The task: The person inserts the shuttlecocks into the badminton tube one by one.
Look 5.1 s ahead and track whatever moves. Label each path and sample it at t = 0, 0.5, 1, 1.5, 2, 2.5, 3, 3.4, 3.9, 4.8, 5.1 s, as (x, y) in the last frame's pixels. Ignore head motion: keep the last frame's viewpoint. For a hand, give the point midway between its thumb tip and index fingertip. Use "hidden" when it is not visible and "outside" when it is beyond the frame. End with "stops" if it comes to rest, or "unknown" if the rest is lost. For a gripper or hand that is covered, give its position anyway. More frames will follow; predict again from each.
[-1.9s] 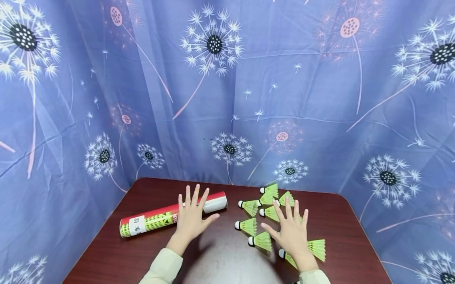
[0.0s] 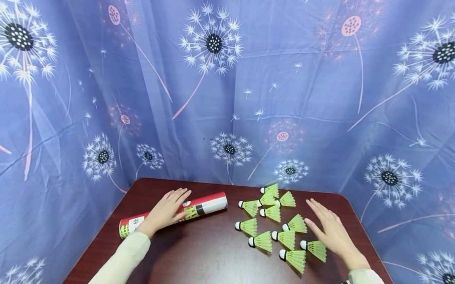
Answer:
yellow shuttlecock: (315, 249) (315, 249) (315, 249) (315, 249) (313, 246) (313, 243) (317, 243) (322, 239) (316, 226) (292, 212) (281, 209)
left hand: (191, 203) (186, 208) (191, 213) (191, 214) (190, 214) (189, 214) (189, 213) (189, 214) (190, 216) (193, 217) (193, 218)
right hand: (308, 211) (324, 229) (333, 247) (329, 254) (325, 255) (326, 252) (328, 252) (334, 247) (328, 234) (300, 218) (289, 215)

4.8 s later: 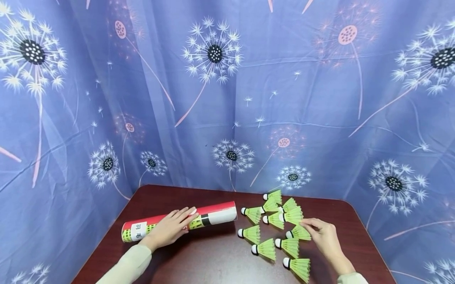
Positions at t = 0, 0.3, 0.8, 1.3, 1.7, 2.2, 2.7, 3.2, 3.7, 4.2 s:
red badminton tube: (179, 222) (179, 223) (181, 224) (185, 225) (187, 225) (189, 225) (191, 225) (189, 226) stops
yellow shuttlecock: (292, 216) (281, 214) (266, 212) (255, 213) (247, 212) (244, 214) (246, 214) hidden hidden hidden
left hand: (195, 223) (195, 224) (197, 226) (199, 228) (201, 228) (202, 228) (204, 229) (202, 229) stops
right hand: (303, 224) (291, 221) (276, 218) (266, 219) (256, 219) (251, 222) (250, 223) (249, 226) (256, 222) (281, 216)

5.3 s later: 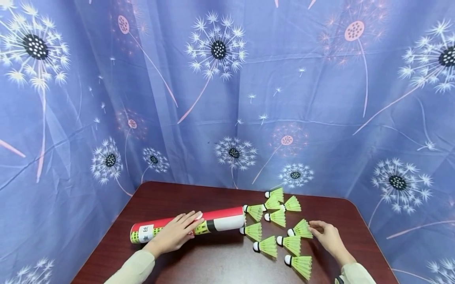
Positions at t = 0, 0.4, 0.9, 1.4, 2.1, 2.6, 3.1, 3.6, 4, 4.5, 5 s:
yellow shuttlecock: (301, 230) (301, 230) (301, 230) (304, 228) (298, 219) (287, 213) (272, 214) (260, 214) (256, 215) stops
right hand: (311, 226) (312, 230) (312, 233) (315, 230) (309, 221) (298, 216) (283, 215) (271, 218) (264, 220) (260, 221) (256, 222)

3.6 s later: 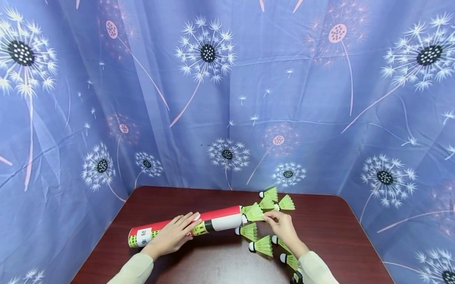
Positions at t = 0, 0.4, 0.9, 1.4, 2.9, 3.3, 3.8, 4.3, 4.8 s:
right hand: (265, 218) (258, 219) (254, 221) (250, 222) (251, 221) (266, 220) (290, 221) (301, 230) (297, 238)

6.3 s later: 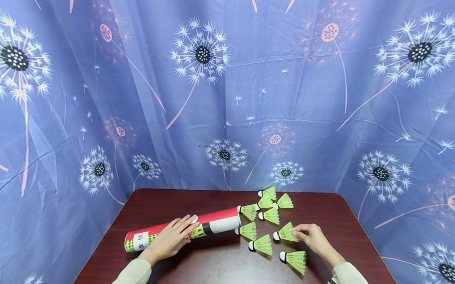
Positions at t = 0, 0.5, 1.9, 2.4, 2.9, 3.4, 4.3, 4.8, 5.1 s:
yellow shuttlecock: (286, 233) (282, 229) (253, 217) (247, 217) (246, 219) (246, 220) hidden hidden hidden
right hand: (295, 233) (291, 229) (262, 218) (255, 218) (251, 220) (252, 222) (247, 224) stops

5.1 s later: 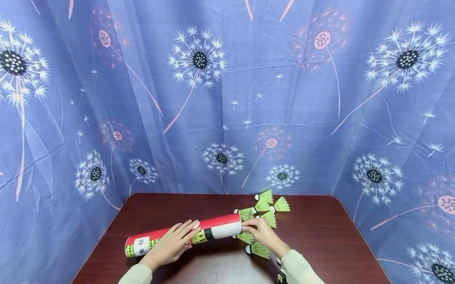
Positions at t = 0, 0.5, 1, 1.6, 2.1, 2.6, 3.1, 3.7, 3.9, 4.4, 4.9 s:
right hand: (243, 228) (242, 229) (256, 225) (286, 230) (304, 248) (300, 252) (301, 252) (299, 253) (298, 253) (295, 254) (295, 258)

